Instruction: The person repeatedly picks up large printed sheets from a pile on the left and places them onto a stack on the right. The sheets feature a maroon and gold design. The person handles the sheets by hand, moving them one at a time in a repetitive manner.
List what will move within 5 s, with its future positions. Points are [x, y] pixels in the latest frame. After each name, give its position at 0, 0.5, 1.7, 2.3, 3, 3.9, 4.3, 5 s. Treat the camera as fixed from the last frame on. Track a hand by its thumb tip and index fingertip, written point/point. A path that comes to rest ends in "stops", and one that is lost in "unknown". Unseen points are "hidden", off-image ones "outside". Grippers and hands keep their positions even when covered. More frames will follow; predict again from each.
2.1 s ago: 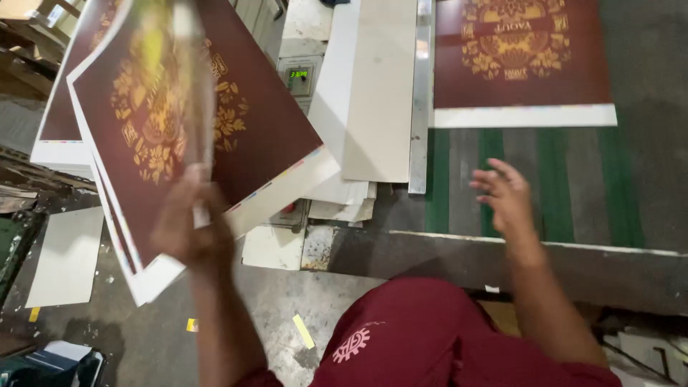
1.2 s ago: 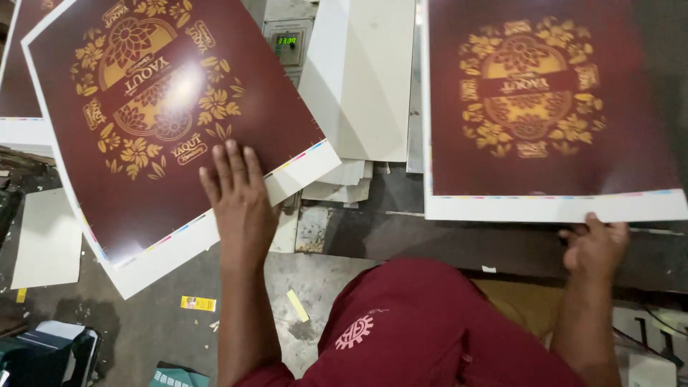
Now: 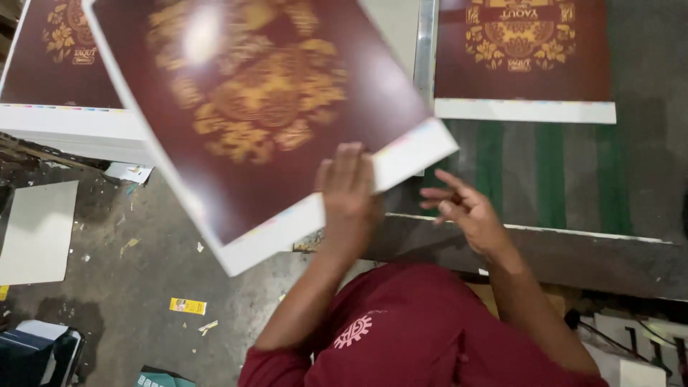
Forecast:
maroon and gold printed sheet: [247, 59] [424, 111] [524, 66] outside outside hidden hidden hidden
maroon and gold printed sheet: [67, 24] [67, 24] outside [226, 39] [464, 95] [518, 47] outside outside
maroon and gold printed sheet: hidden hidden hidden outside outside outside [247, 33] [433, 94]
left hand: [370, 189]/[365, 156] [366, 185]/[356, 154] [127, 120]/[122, 141] [350, 151]/[347, 158] [172, 96]/[124, 89] [197, 102]/[198, 119] [342, 145]/[341, 149] [245, 117]/[223, 95]
right hand: [444, 199]/[439, 176] [523, 206]/[534, 195] [588, 165]/[592, 156] [430, 184]/[426, 169] [550, 202]/[559, 196] [579, 139]/[584, 133] [489, 178]/[488, 167] [511, 202]/[518, 195]

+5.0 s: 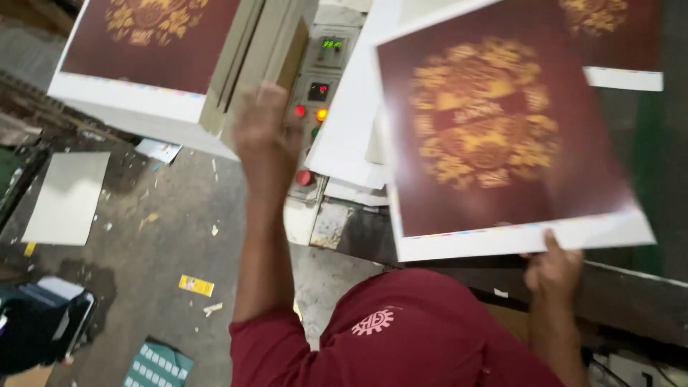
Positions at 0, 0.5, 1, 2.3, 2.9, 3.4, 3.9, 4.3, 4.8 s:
maroon and gold printed sheet: [482, 111] [564, 146] [564, 100] outside hidden hidden hidden hidden hidden
maroon and gold printed sheet: [156, 11] [156, 11] outside [438, 72] [566, 120] [574, 67] [609, 5] stops
maroon and gold printed sheet: hidden hidden hidden [140, 20] [140, 20] outside [325, 64] [393, 112] [558, 125]
left hand: [294, 111]/[277, 87] [208, 90]/[189, 80] [194, 88]/[186, 100] [366, 143]/[366, 130] [203, 96]/[173, 94] [159, 80]/[155, 95] [407, 137]/[393, 149] [457, 188]/[445, 172] [213, 85]/[163, 75]
right hand: [545, 231]/[553, 225] [612, 273]/[632, 261] [598, 204]/[608, 197] [502, 205]/[507, 203] [602, 243]/[614, 235] [594, 187]/[594, 181] [460, 210]/[453, 193] [470, 210]/[469, 205] [614, 253]/[633, 241]

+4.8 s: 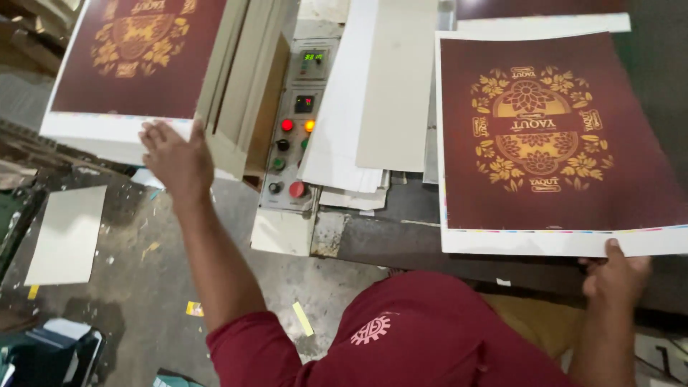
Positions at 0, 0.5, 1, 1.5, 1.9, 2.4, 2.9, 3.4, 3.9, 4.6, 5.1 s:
maroon and gold printed sheet: [534, 127] [557, 108] [576, 28] [576, 28] [576, 28] hidden hidden hidden hidden hidden hidden
maroon and gold printed sheet: [145, 19] [155, 14] [149, 16] [340, 83] [444, 110] [544, 118] [546, 88] outside outside hidden hidden
maroon and gold printed sheet: hidden hidden hidden [144, 20] [144, 20] [144, 20] [142, 18] [141, 1] [148, 2] [483, 56] [563, 85]
left hand: [199, 122]/[150, 117] [176, 120]/[167, 137] [155, 119]/[155, 137] [430, 164]/[420, 172] [399, 172]/[393, 151] [203, 115]/[160, 108] [184, 113]/[172, 126] [168, 114]/[159, 133] [132, 108]/[123, 114] [407, 167]/[406, 141] [189, 144]/[150, 142]
right hand: [611, 240]/[628, 226] [606, 217]/[623, 208] [573, 156]/[581, 152] [410, 239]/[406, 198] [502, 216]/[505, 208] [603, 246]/[614, 236] [598, 190]/[603, 182] [555, 128]/[562, 123] [517, 174]/[514, 162] [503, 199]/[508, 191] [614, 198]/[620, 188]

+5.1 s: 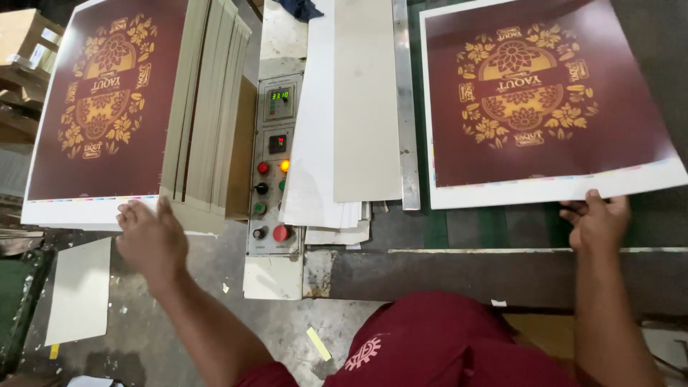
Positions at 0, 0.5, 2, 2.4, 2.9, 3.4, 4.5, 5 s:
maroon and gold printed sheet: [521, 86] [495, 34] hidden hidden hidden hidden hidden hidden
maroon and gold printed sheet: [105, 86] [95, 99] [376, 100] [521, 77] [495, 12] outside hidden hidden
maroon and gold printed sheet: hidden hidden [200, 151] [188, 144] [260, 148] [316, 90] [508, 56] outside
maroon and gold printed sheet: hidden hidden [93, 32] [93, 32] [93, 32] [93, 32] [102, 76] [128, 95]
left hand: [162, 202]/[125, 205] [123, 209]/[120, 219] [400, 204]/[379, 177] [302, 225]/[296, 202] [330, 235]/[329, 220] [428, 226]/[434, 202] [123, 185]/[116, 197] [206, 182]/[206, 197]
right hand: [592, 189]/[597, 178] [558, 117]/[557, 110] [480, 197]/[482, 188] [588, 170]/[596, 160] [546, 83]/[546, 78] [450, 223]/[442, 205] [581, 154]/[588, 144] [504, 169]/[506, 158]

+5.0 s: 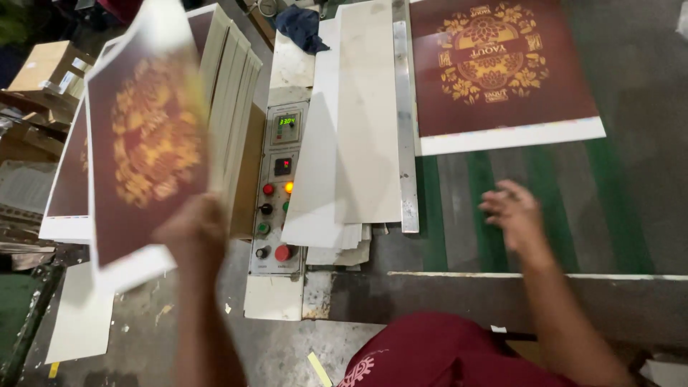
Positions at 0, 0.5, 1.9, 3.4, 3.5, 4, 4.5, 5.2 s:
maroon and gold printed sheet: [151, 131] [310, 151] [482, 81] hidden hidden hidden hidden hidden
maroon and gold printed sheet: [73, 161] [73, 161] [78, 115] [134, 109] [130, 99] [398, 160] [558, 49] outside
maroon and gold printed sheet: hidden hidden hidden hidden [136, 94] [136, 94] [136, 94] [114, 103]
left hand: [213, 200]/[212, 215] [423, 243]/[410, 228] [138, 215]/[132, 227] [131, 188]/[129, 193] [82, 182]/[84, 185] [441, 247]/[435, 210] [182, 187]/[153, 189] [128, 186]/[130, 200]
right hand: [501, 193]/[503, 183] [419, 237]/[408, 240] [568, 152]/[570, 144] [494, 282]/[488, 265] [475, 277]/[473, 258] [413, 232]/[413, 233] [588, 149]/[593, 136] [527, 106]/[527, 104]

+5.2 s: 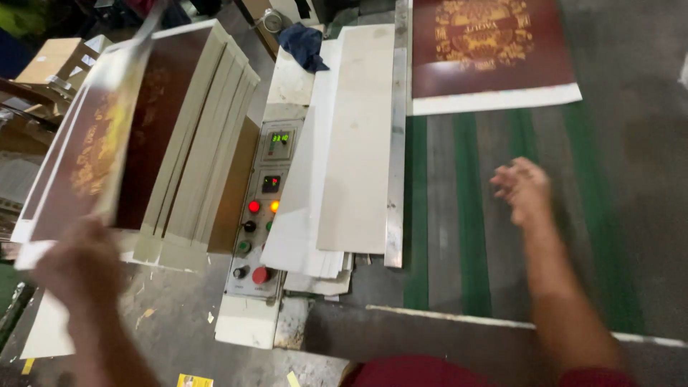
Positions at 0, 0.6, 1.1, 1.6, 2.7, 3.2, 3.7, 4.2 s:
maroon and gold printed sheet: [97, 140] [366, 161] [492, 140] [482, 79] [461, 64] hidden hidden hidden
maroon and gold printed sheet: [154, 113] [154, 113] [154, 113] [96, 138] [455, 177] [481, 163] [450, 117] [450, 117]
maroon and gold printed sheet: hidden hidden hidden hidden [118, 115] [104, 127] [95, 134] [268, 193]
left hand: [99, 225]/[101, 237] [338, 241]/[336, 226] [139, 222]/[113, 215] [105, 229]/[102, 241] [202, 204]/[166, 196] [131, 231]/[116, 231] [87, 227]/[92, 234] [405, 262]/[392, 268]
right hand: [513, 167]/[514, 164] [456, 261]/[460, 250] [566, 235]/[576, 223] [543, 149]/[544, 143] [549, 274]/[566, 261] [565, 237]/[576, 226] [537, 182]/[547, 176] [374, 290]/[375, 269]

